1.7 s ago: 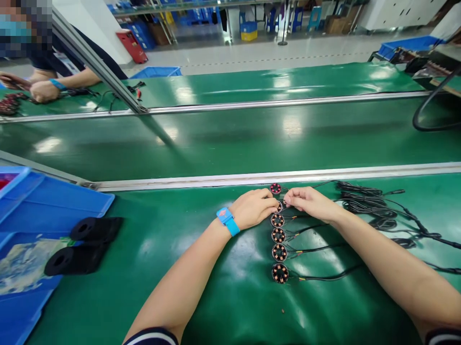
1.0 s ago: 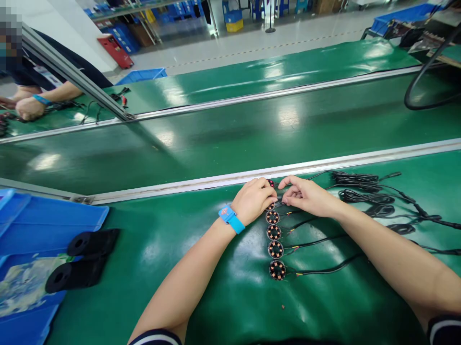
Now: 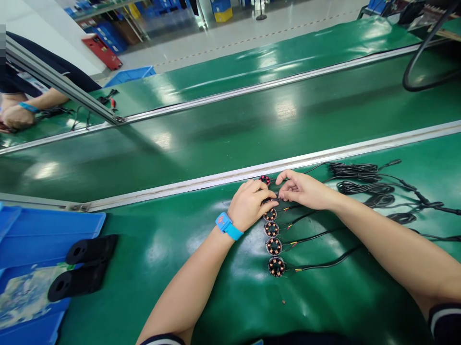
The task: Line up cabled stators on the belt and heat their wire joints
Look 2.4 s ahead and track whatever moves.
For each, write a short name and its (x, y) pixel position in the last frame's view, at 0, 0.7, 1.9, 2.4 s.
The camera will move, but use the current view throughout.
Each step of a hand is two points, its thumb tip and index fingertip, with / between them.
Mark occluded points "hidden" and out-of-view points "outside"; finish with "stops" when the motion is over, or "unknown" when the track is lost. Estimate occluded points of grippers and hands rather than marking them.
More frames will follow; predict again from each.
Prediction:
left hand: (278, 203)/(275, 197) (262, 189)/(258, 188) (269, 189)/(267, 179) (268, 193)/(263, 192)
right hand: (281, 197)/(279, 186) (285, 177)/(285, 175) (270, 178)/(273, 182) (277, 184)/(266, 171)

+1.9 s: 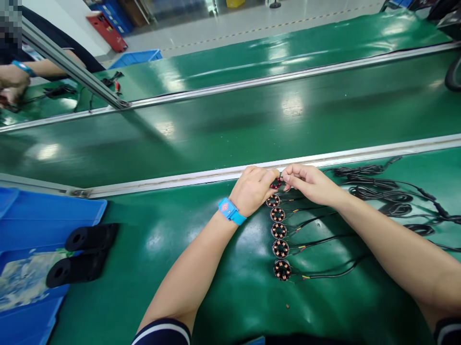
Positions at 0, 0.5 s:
left hand: (277, 188)/(277, 177) (277, 193)/(271, 191)
right hand: (282, 177)/(283, 182) (287, 184)/(276, 169)

